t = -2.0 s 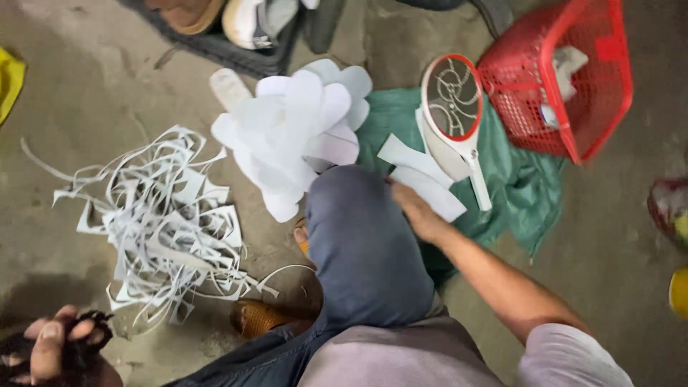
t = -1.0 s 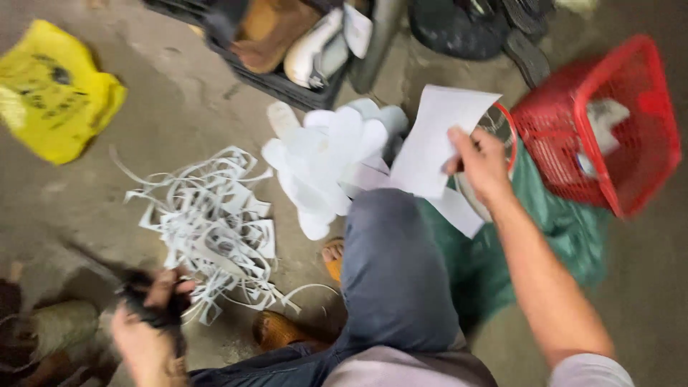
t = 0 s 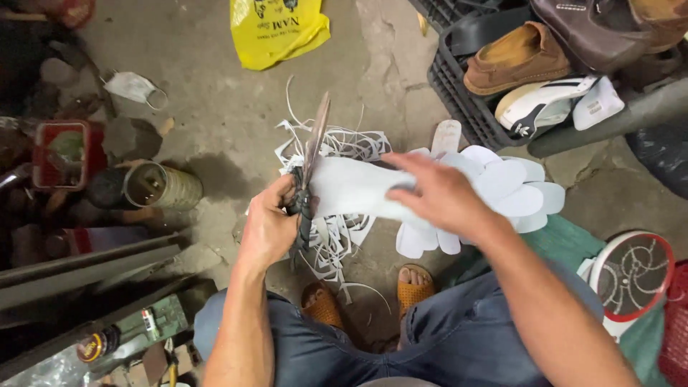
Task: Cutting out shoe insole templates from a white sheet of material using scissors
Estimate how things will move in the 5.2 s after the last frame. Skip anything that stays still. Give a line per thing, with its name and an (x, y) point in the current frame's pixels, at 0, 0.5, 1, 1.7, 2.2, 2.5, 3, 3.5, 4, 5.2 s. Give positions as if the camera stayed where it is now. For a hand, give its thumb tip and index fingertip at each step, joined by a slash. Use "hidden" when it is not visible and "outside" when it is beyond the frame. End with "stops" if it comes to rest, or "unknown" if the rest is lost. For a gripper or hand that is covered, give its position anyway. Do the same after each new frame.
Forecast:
black-handled scissors: (304, 188) (278, 183) (301, 186) (328, 199) (351, 201) (350, 199) (358, 206) (350, 202) (358, 204) (359, 209)
white sheet with traced insole outline: (363, 187) (412, 124) (394, 134) (493, 114) (478, 122) (471, 130) (472, 129) (466, 130) (486, 105) (474, 107)
left hand: (315, 202)/(303, 201) (319, 189)/(302, 180) (336, 204)/(323, 198) (356, 218)/(345, 209) (360, 234)/(352, 210) (365, 237)/(356, 211) (363, 244)/(356, 214) (362, 241)/(352, 212) (356, 241)/(352, 215) (356, 243)/(350, 215)
right hand: (394, 193)/(385, 164) (403, 151)/(402, 153) (393, 157)/(398, 184) (433, 135)/(426, 169) (427, 140)/(426, 191) (416, 144)/(416, 195) (417, 138)/(410, 178) (408, 147)/(400, 170) (416, 142)/(407, 159) (415, 157)/(405, 165)

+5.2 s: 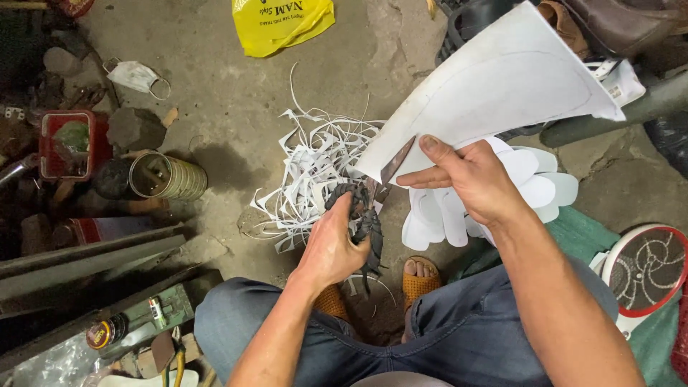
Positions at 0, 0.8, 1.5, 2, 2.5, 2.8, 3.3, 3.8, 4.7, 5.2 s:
white sheet with traced insole outline: (489, 95) (487, 93) (461, 96) (446, 107) (439, 108) (430, 117) (420, 124) (416, 128) (417, 128) (409, 136)
left hand: (365, 237)/(359, 208) (356, 234)/(357, 208) (358, 239)/(356, 209) (360, 236)/(359, 208) (358, 237)/(356, 209) (353, 235)/(354, 205) (354, 231)/(350, 206) (353, 231)/(344, 235) (357, 227)/(349, 218) (355, 228)/(349, 210)
right hand: (427, 148)/(416, 157) (426, 143)/(423, 162) (436, 124)/(426, 141) (425, 136)/(410, 152) (420, 139)/(405, 154) (409, 140)/(392, 165) (450, 121)/(445, 145) (439, 129)/(429, 149) (434, 133)/(430, 159) (429, 139)/(404, 159)

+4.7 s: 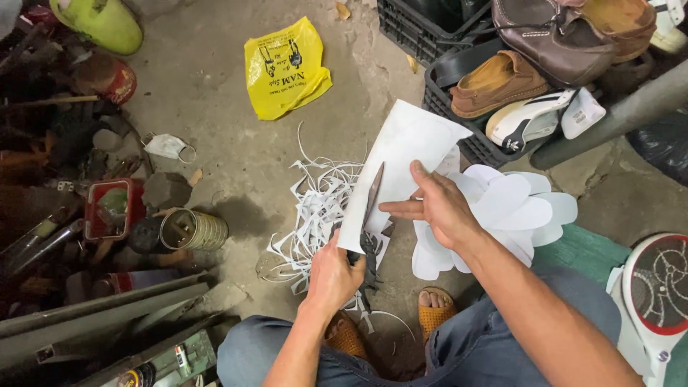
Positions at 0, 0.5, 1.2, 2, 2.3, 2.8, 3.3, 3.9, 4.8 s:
black-handled scissors: (365, 228) (362, 229) (360, 230) (362, 226) (364, 209) (366, 199) (362, 201) (355, 226) (353, 228)
white sheet with traced insole outline: (400, 163) (395, 170) (397, 174) (392, 179) (389, 186) (390, 187) (384, 193) (389, 207) (392, 213)
left hand: (360, 257)/(352, 248) (358, 257)/(352, 241) (346, 260)/(346, 253) (348, 261)/(350, 238) (353, 262)/(349, 233) (357, 259)/(351, 247) (353, 259)/(348, 244) (365, 258)/(352, 244) (369, 258)/(353, 239)
right hand: (415, 166)/(416, 189) (412, 172)/(395, 191) (405, 170)/(408, 197) (400, 174)/(400, 199) (394, 181)/(395, 206) (397, 180)/(399, 206) (393, 185)/(388, 204) (398, 173)/(406, 192) (396, 185)/(389, 196)

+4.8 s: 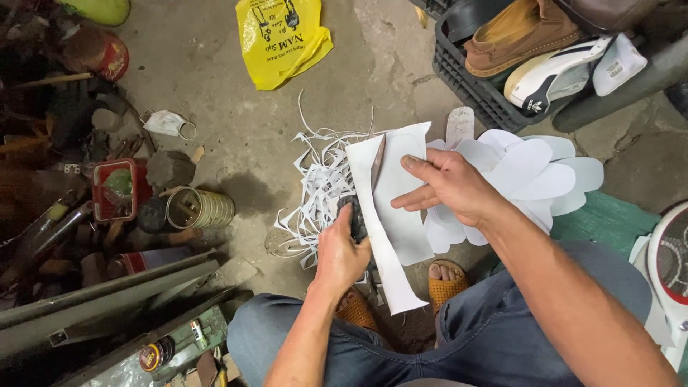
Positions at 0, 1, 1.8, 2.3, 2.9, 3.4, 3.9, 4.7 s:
black-handled scissors: (358, 204) (362, 207) (367, 214) (372, 217) (372, 219) (347, 219) (372, 212) (373, 212)
white sheet with traced insole outline: (398, 188) (410, 191) (420, 192) (431, 190) (427, 200) (435, 184) (435, 185) (430, 197)
left hand: (375, 235)/(358, 216) (371, 237)/(361, 215) (371, 242)/(362, 213) (374, 246)/(365, 215) (380, 238)/(372, 221) (367, 220)/(365, 212) (375, 246)/(370, 217) (371, 248)/(364, 218)
right hand: (401, 158)/(395, 170) (409, 169)/(403, 172) (411, 174)/(404, 168) (411, 174)/(420, 171) (403, 175)/(415, 164) (420, 162)/(430, 178) (417, 159)/(429, 175) (413, 175)/(421, 182)

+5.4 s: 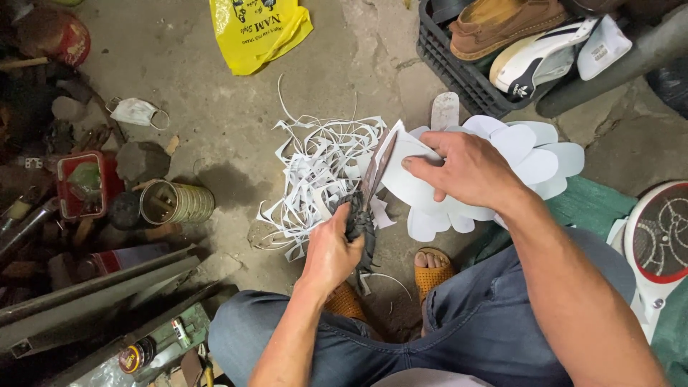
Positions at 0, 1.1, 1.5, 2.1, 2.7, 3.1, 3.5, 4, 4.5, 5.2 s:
black-handled scissors: (361, 202) (366, 210) (365, 210) (351, 206) (347, 196) (346, 192) (352, 196) (358, 195) stops
white sheet with traced insole outline: (428, 178) (427, 181) (426, 182) (404, 159) (453, 147) (459, 138) (464, 130) (475, 92) (466, 101) (457, 90)
left hand: (359, 240)/(354, 211) (364, 242)/(360, 222) (358, 244)/(355, 214) (352, 231)/(349, 207) (363, 224)/(360, 199) (362, 228)/(351, 201) (356, 228)/(348, 200) (363, 231)/(357, 204) (368, 234)/(359, 208) (364, 239)/(356, 208)
right hand: (406, 166)/(425, 179) (409, 170)/(429, 179) (411, 173)/(423, 179) (402, 159)/(403, 120) (385, 161)/(384, 148) (389, 163)/(380, 158) (392, 157)/(385, 144) (413, 148)/(406, 140) (396, 161)/(392, 152) (399, 148)/(393, 133)

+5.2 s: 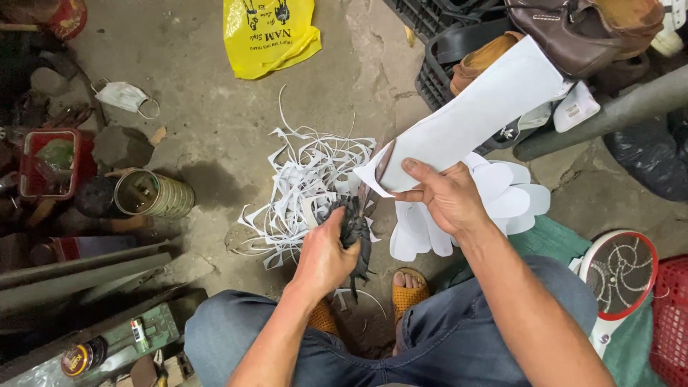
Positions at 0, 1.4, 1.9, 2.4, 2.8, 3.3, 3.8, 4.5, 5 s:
white sheet with traced insole outline: (464, 120) (432, 131) (417, 122) (433, 127) (424, 129) (421, 131) (410, 140) (406, 143) (414, 149)
right hand: (406, 165)/(402, 151) (394, 181)/(389, 167) (416, 154)/(418, 155) (430, 138)/(432, 160) (423, 139)/(427, 162) (424, 141)/(419, 159) (416, 149)/(415, 170) (408, 154)/(413, 177) (416, 149)/(416, 168)

